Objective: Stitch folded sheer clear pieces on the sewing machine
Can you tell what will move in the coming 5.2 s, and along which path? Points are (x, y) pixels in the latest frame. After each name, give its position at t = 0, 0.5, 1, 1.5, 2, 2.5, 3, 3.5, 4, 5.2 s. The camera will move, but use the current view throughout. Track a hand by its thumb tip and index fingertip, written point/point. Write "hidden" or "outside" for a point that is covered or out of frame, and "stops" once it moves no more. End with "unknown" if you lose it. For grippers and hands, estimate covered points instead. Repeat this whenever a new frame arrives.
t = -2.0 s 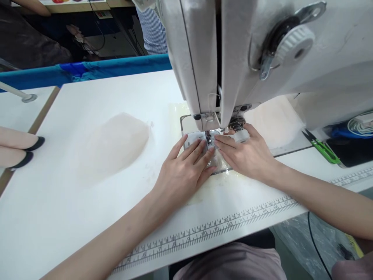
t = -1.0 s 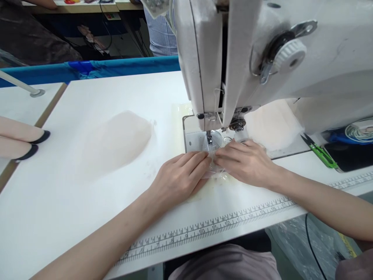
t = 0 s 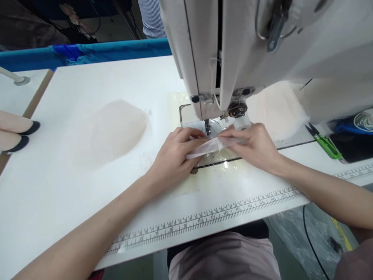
sheer translucent fabric piece: (212, 146) (212, 153) (211, 149) (212, 147) (211, 145) (211, 142) (210, 142) (210, 144) (209, 145) (214, 178)
left hand: (203, 148)/(212, 142) (202, 164)/(214, 149) (201, 164)/(212, 149) (203, 159)/(212, 145) (203, 160)/(211, 147) (205, 158)/(212, 144) (205, 158)/(210, 144) (207, 158)/(209, 142) (207, 153)/(208, 137) (204, 162)/(195, 153)
right hand: (220, 140)/(214, 142) (223, 154)/(220, 162) (224, 152)/(221, 161) (224, 149)/(221, 157) (223, 148)/(217, 154) (221, 150)/(214, 151) (218, 150)/(213, 148) (226, 140)/(212, 140) (226, 137)/(214, 136) (230, 164)/(230, 184)

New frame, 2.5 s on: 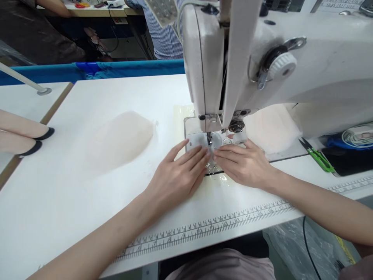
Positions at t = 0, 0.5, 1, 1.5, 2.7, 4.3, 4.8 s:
sheer translucent fabric piece: (212, 152) (211, 151) (211, 153) (211, 154) (215, 185) (210, 184) (203, 179)
left hand: (206, 166)/(213, 154) (206, 166)/(212, 153) (208, 166)/(211, 152) (208, 161)/(210, 146) (205, 170)/(197, 161) (194, 172)/(195, 173) (199, 168)/(200, 172)
right hand: (221, 159)/(215, 160) (218, 159)/(214, 157) (226, 150)/(214, 149) (226, 147)/(215, 146) (230, 173)/(229, 192) unknown

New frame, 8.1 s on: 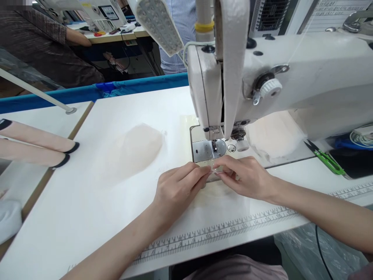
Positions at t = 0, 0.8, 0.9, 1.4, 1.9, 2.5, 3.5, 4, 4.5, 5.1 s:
sheer translucent fabric piece: (213, 177) (213, 177) (213, 176) (214, 176) (214, 176) (215, 178) (216, 181) (220, 185) (220, 169) (221, 166)
left hand: (207, 172)/(209, 172) (207, 173)/(211, 172) (207, 173)/(210, 171) (207, 174)/(212, 171) (207, 175)/(212, 171) (209, 176)/(211, 177) (211, 175)/(213, 174) (218, 185)/(218, 189) (216, 174)/(219, 169) (216, 174)/(223, 163)
right hand: (221, 172)/(216, 169) (220, 174)/(215, 170) (220, 174)/(215, 168) (220, 172)/(218, 171) (221, 173)/(216, 171) (220, 173)/(217, 171) (228, 179)/(225, 182) (228, 183)/(230, 189) (222, 159)/(223, 162) (226, 157)/(222, 151)

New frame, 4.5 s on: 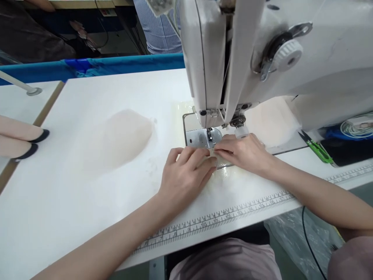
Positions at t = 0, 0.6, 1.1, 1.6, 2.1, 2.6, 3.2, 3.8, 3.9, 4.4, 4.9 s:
sheer translucent fabric piece: (215, 159) (217, 155) (217, 153) (217, 153) (217, 151) (219, 150) (215, 153) (214, 150) stops
left hand: (212, 164)/(215, 159) (212, 164)/(219, 153) (212, 163)/(218, 151) (213, 162)/(216, 149) (212, 159)/(215, 147) (212, 149)/(214, 148) (210, 163)/(217, 153) (210, 160)/(216, 147) (210, 157)/(216, 145) (209, 161)/(215, 150) (209, 158)/(213, 147)
right hand: (218, 148)/(218, 152) (221, 147)/(218, 140) (220, 144)/(216, 136) (220, 144)/(217, 135) (224, 145)/(221, 144) (224, 146)/(225, 149) (226, 151)/(221, 155) (226, 147)/(219, 151) (225, 145)/(218, 149) (226, 149)/(215, 146) (227, 147)/(216, 143)

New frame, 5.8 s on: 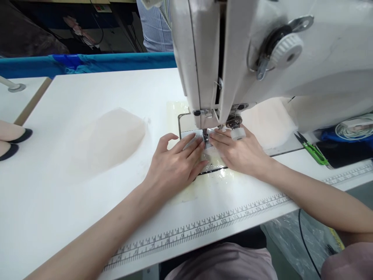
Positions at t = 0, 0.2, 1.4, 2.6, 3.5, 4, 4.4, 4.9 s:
sheer translucent fabric piece: (210, 152) (212, 151) (208, 151) (208, 148) (206, 147) (206, 147) (205, 144) (204, 143)
left hand: (205, 158)/(210, 146) (206, 158)/(209, 146) (204, 157)/(206, 144) (212, 166)/(210, 146) (204, 163)/(205, 163) (204, 163)/(211, 154) (205, 165)/(211, 154) (206, 162)/(211, 151)
right hand: (222, 147)/(210, 141) (218, 149)/(213, 140) (219, 165)/(208, 163) (228, 149)/(215, 146) (219, 155)/(214, 154) (220, 150)/(215, 157) (220, 149)/(216, 157) (221, 147)/(217, 155)

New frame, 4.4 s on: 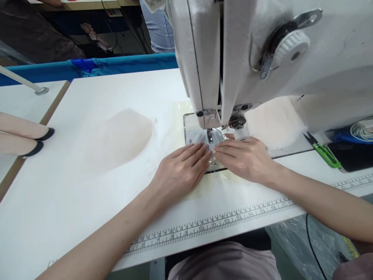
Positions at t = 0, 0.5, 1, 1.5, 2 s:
left hand: (209, 164)/(214, 154) (209, 161)/(214, 151) (210, 165)/(214, 152) (209, 168)/(213, 155) (208, 161)/(210, 147)
right hand: (223, 149)/(219, 157) (224, 147)/(220, 155) (223, 148)/(216, 150) (224, 149)/(215, 152) (226, 144)/(215, 144)

